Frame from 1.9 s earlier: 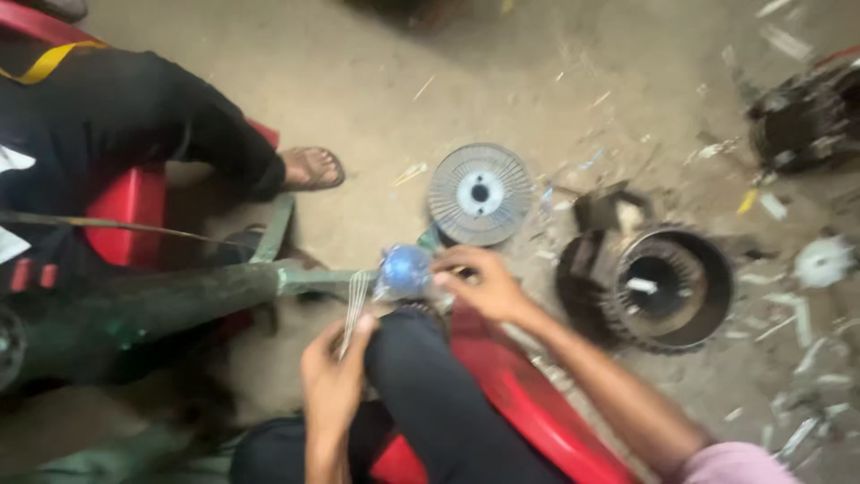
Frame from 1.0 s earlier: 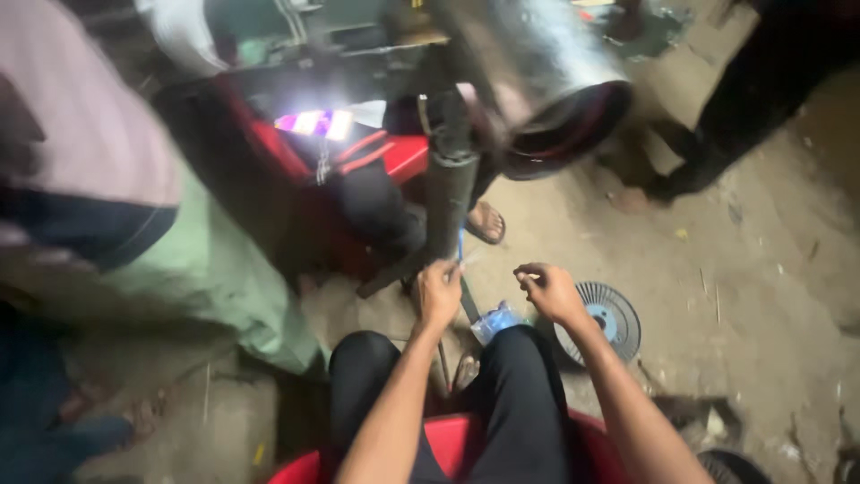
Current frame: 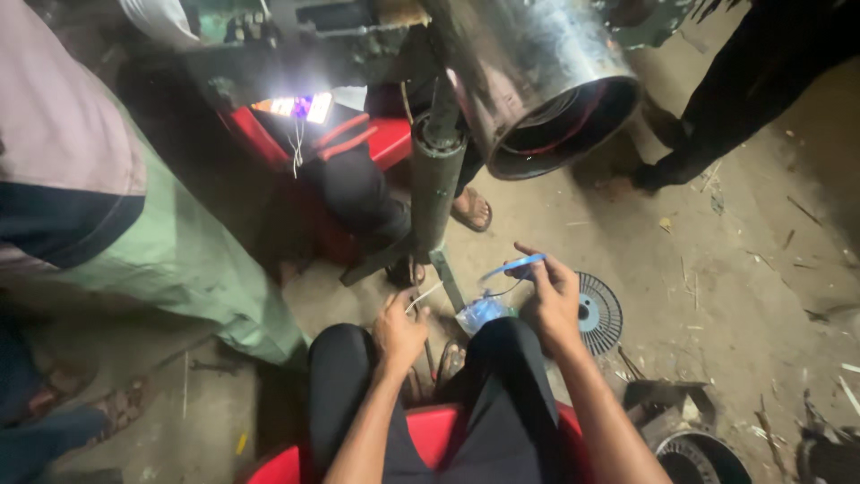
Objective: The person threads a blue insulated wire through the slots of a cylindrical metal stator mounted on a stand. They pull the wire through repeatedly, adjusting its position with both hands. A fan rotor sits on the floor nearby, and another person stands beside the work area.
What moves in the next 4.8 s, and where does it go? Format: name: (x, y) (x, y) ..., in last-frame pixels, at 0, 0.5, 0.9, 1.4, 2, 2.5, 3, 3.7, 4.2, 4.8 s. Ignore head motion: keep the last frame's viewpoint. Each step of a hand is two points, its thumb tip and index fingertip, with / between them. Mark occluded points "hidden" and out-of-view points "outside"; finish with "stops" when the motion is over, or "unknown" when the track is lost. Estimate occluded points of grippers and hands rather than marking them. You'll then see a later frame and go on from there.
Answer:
blue plastic strip: (517, 265) (542, 279) (540, 261) (524, 256) (512, 242) (449, 262) (457, 244) (446, 221) (429, 179) (429, 180)
looped white string: (423, 296) (505, 301) (509, 262) (473, 275) (500, 304) (540, 334) (550, 320) (628, 147) (622, 152) (577, 143)
left hand: (429, 305)/(417, 285) (532, 304)/(531, 302) (536, 280)/(544, 285) (525, 274)/(535, 281) (521, 267)/(529, 270) (474, 244)/(487, 248) (460, 243)/(480, 237) (488, 215)/(491, 195) (522, 168)/(507, 152) (522, 168)/(503, 151)
right hand: (533, 256)/(518, 246) (559, 268)/(549, 250) (521, 353)/(536, 329) (520, 339)/(527, 326) (543, 328)/(543, 322) (547, 359)/(550, 325) (573, 331)/(568, 320) (638, 147)/(630, 129) (593, 137)/(583, 118) (599, 144)/(590, 134)

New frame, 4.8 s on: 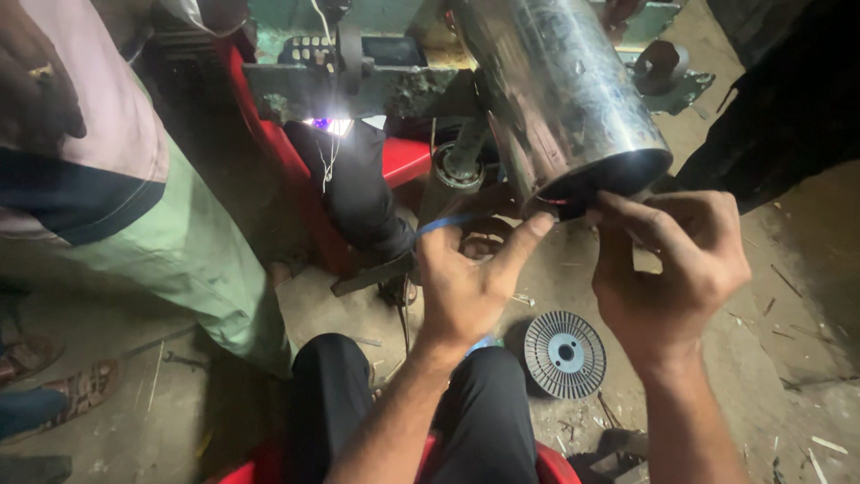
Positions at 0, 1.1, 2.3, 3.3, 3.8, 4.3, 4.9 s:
blue plastic strip: (450, 221) (445, 288) (479, 257) (491, 257) (484, 251) (482, 253) (395, 259)
looped white string: (594, 206) (582, 218) (600, 366) (604, 345) (593, 339) (577, 368) (678, 302)
left hand: (541, 222)/(524, 203) (509, 279)/(511, 264) (549, 277)/(542, 272) (546, 264)/(544, 285) (536, 255)/(537, 275) (531, 267)/(530, 290) (418, 202)/(475, 222)
right hand: (614, 209)/(609, 200) (590, 220)/(594, 219) (633, 404)/(638, 399) (622, 358)/(633, 337) (602, 359)/(616, 324) (594, 390)/(591, 372) (698, 291)/(700, 292)

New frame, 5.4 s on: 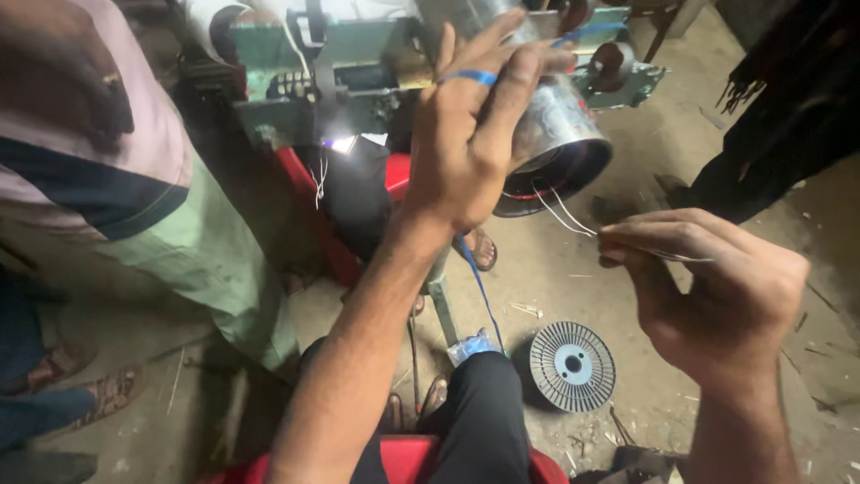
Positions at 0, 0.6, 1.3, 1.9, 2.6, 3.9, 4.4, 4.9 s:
blue plastic strip: (468, 78) (453, 64) (399, 112) (538, 387) (586, 347) (674, 236) (604, 163) (582, 166)
looped white string: (598, 235) (543, 195) (566, 224) (548, 213) stops
left hand: (521, 53)/(561, 50) (506, 51)/(552, 79) (436, 87)/(495, 72) (512, 392)/(553, 309) (499, 344)/(527, 286) (510, 235)/(410, 152) (486, 190)/(432, 105) (479, 186)/(438, 88)
right hand: (617, 234)/(612, 224) (573, 200)/(558, 184) (549, 208)/(557, 178) (542, 369)/(543, 350) (567, 358)/(561, 345) (754, 270)/(751, 243) (653, 194)/(663, 197) (609, 188)/(629, 218)

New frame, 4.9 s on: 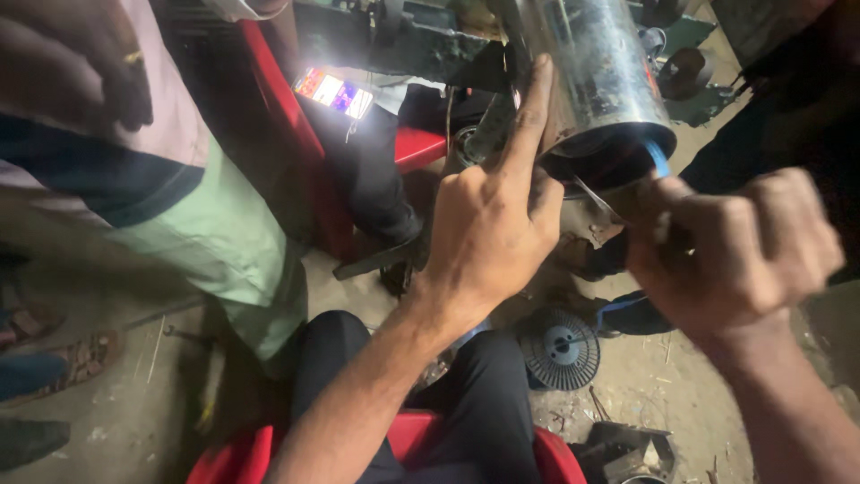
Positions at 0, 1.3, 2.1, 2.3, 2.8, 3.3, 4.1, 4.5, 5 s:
blue plastic strip: (658, 161) (689, 171) (636, 172) (618, 182) (617, 304) (619, 291) hidden hidden (627, 284)
left hand: (547, 174)/(532, 66) (571, 176)/(565, 112) (603, 253)/(601, 166) (603, 244)/(598, 161) (616, 260)/(609, 242) (587, 253)/(587, 161) (602, 265)/(610, 154) (619, 262)/(610, 144) (519, 221)/(541, 184)
right hand: (685, 186)/(706, 218) (693, 199)/(726, 242) (643, 204)/(649, 177) (612, 233)/(629, 194) (624, 213)/(629, 180) (629, 205)/(641, 170) (618, 226)/(644, 178) (637, 207)/(649, 168) (662, 182)/(670, 167)

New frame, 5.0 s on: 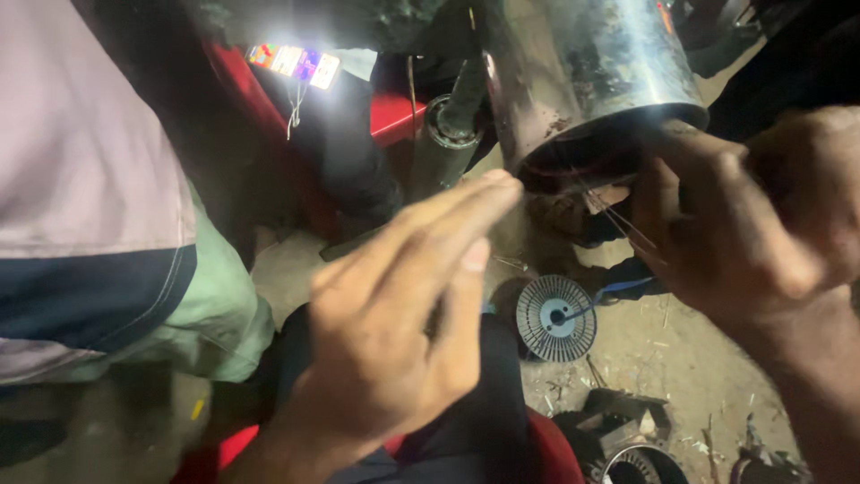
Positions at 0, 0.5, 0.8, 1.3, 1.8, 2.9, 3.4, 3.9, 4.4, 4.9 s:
blue plastic strip: (621, 285) (620, 286) (614, 289) hidden hidden (584, 288) (597, 279) (613, 268) hidden hidden
left hand: (473, 230)/(498, 181) (491, 119)/(522, 76) (525, 125)/(572, 105) (512, 147)/(579, 93) (506, 252)/(527, 182) (519, 235)/(536, 205) (526, 226)/(540, 202) (540, 218)/(547, 194) (509, 224)/(552, 189) (519, 211)/(557, 189)
right hand: (665, 156)/(676, 137) (619, 146)/(646, 167) (597, 190)/(617, 169) (582, 210)/(589, 162) (597, 197)/(616, 149) (561, 220)/(597, 178) (594, 227)/(596, 175) (610, 171)/(671, 172) (602, 222)/(599, 180) (599, 223)/(586, 171)

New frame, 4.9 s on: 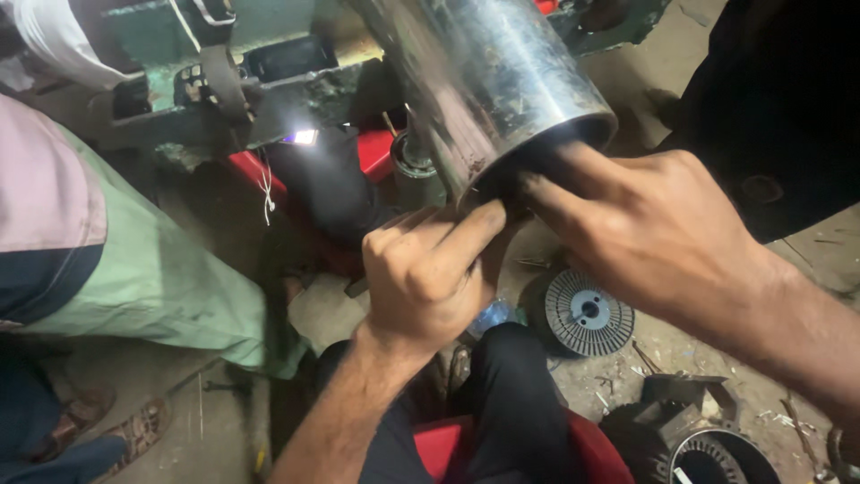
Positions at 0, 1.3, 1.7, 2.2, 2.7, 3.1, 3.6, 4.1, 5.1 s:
blue plastic strip: hidden (552, 184) (569, 238) (589, 264) (577, 199) (585, 251) (576, 251) (585, 269) (574, 251)
left hand: (474, 228)/(498, 204) (514, 241)/(519, 200) (509, 257)/(544, 207) (519, 275)/(564, 229) (478, 225)/(528, 178) (463, 194)/(472, 166) (448, 251)/(445, 235) (479, 254)/(476, 236) (488, 246)/(501, 216)
right hand: (560, 221)/(535, 176) (668, 275)/(599, 227) (656, 333)/(619, 275) (641, 340)/(586, 288) (664, 296)/(593, 228) (576, 226)/(541, 159) (564, 209)/(520, 171) (568, 207)/(538, 185) (564, 168)/(527, 191)

